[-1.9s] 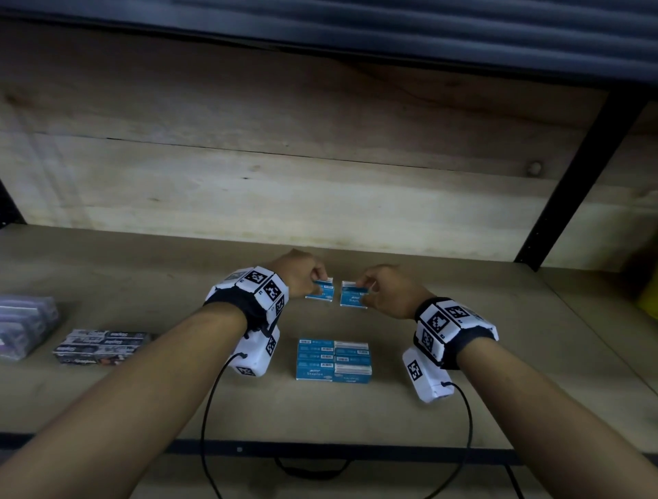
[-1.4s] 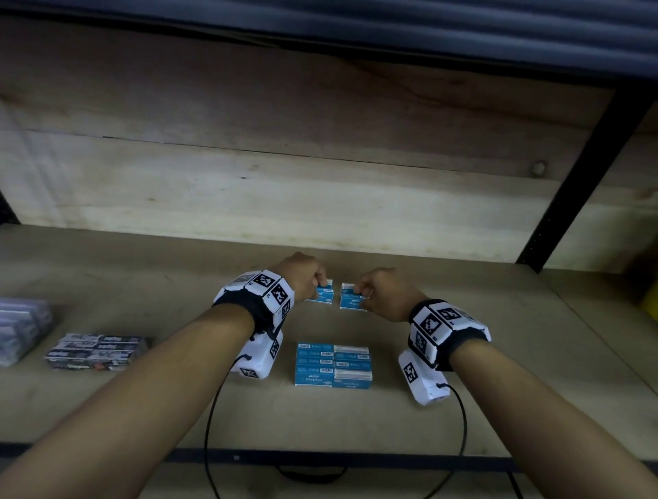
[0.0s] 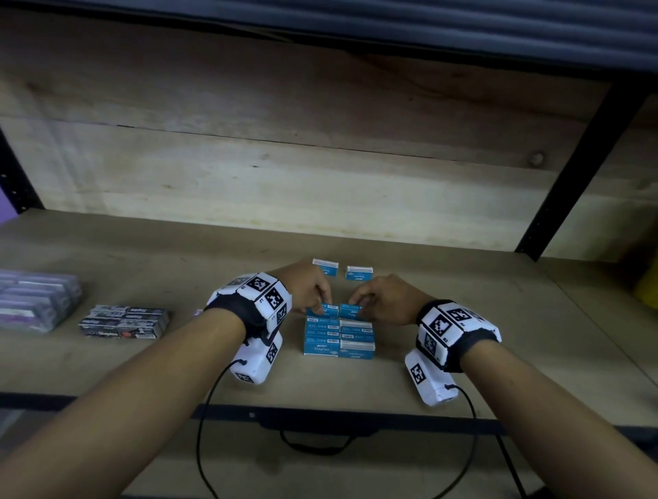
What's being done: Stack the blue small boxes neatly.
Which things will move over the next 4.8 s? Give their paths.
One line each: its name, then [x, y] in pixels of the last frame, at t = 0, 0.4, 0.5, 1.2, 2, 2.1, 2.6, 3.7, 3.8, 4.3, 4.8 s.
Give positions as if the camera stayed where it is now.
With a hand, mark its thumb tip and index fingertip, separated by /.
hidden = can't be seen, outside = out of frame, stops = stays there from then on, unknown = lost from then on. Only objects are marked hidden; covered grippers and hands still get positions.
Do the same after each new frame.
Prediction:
small blue box with white top: [326, 268] [326, 268] [326, 268] [326, 268] [326, 268] [326, 268] [326, 268] [328, 267] [328, 268] [328, 273] [322, 293]
small blue box with white top: [359, 273] [359, 273] [359, 273] [359, 273] [359, 273] [359, 273] [359, 273] [359, 273] [359, 272] [357, 275] [355, 292]
left hand: [320, 308]/[327, 306] [317, 309]/[327, 311] [317, 309]/[327, 310] [319, 311]/[329, 312] [305, 357]/[313, 324] [306, 357]/[314, 325] [304, 354]/[314, 322] [324, 271]/[328, 254] [325, 271]/[331, 259] [327, 271]/[330, 269] [324, 295]/[328, 289]
right hand: [360, 313]/[350, 306] [362, 314]/[350, 311] [361, 314]/[348, 311] [354, 313]/[346, 313] [363, 361]/[355, 321] [362, 360]/[355, 321] [362, 360]/[355, 320] [368, 276]/[368, 263] [367, 274]/[368, 265] [367, 272]/[360, 273] [362, 292]/[352, 288]

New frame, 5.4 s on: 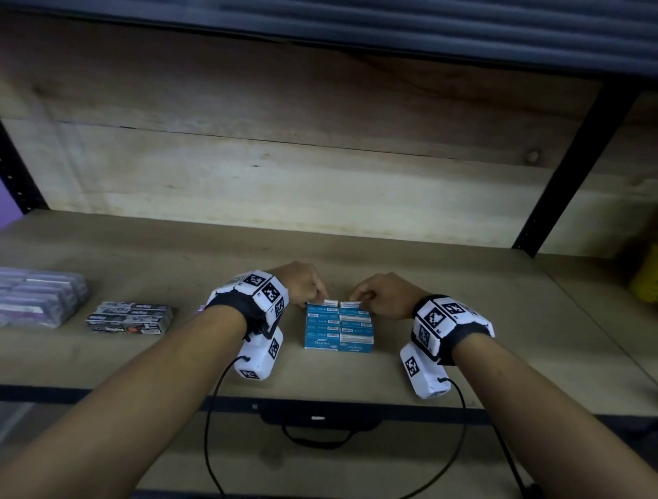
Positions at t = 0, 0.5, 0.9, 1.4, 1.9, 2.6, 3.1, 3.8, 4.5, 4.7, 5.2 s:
left hand: [323, 297]/[330, 300] [323, 301]/[330, 303] [314, 301]/[314, 304] [313, 306]/[309, 305] [311, 305]/[311, 306] [315, 341]/[314, 312] [315, 339]/[312, 313] [311, 341]/[310, 330] [314, 334]/[313, 326] [315, 318]/[309, 314] [313, 315]/[311, 310]
right hand: [362, 304]/[350, 303] [363, 304]/[349, 306] [364, 311]/[364, 311] [367, 312]/[369, 316] [368, 312]/[368, 313] [365, 350]/[363, 319] [365, 341]/[366, 319] [366, 343]/[367, 325] [370, 339]/[368, 329] [368, 328]/[371, 324] [364, 317]/[367, 316]

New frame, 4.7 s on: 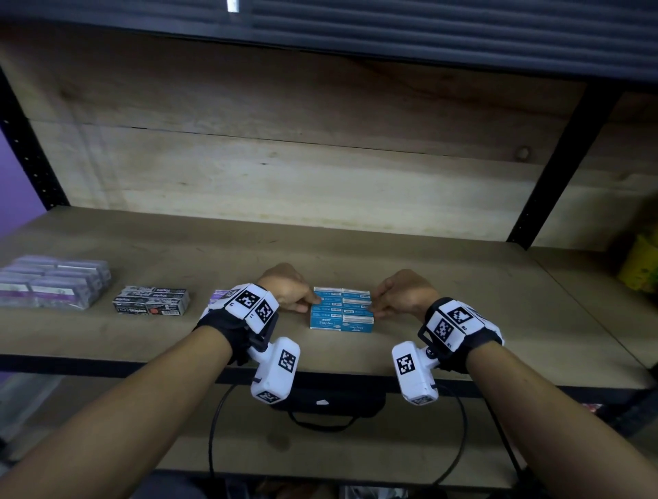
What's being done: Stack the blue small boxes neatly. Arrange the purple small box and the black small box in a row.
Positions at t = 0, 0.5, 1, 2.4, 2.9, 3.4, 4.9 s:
left hand: [320, 301]/[315, 298] [318, 298]/[317, 294] [319, 303]/[318, 293] [220, 290]/[216, 287] [220, 298]/[218, 299] [194, 274]/[192, 269] [129, 302]/[131, 285]
right hand: [369, 310]/[372, 306] [365, 301]/[368, 300] [366, 305]/[369, 299] [268, 304]/[275, 300] [270, 304]/[274, 300] [247, 276]/[245, 277] [172, 308]/[182, 290]

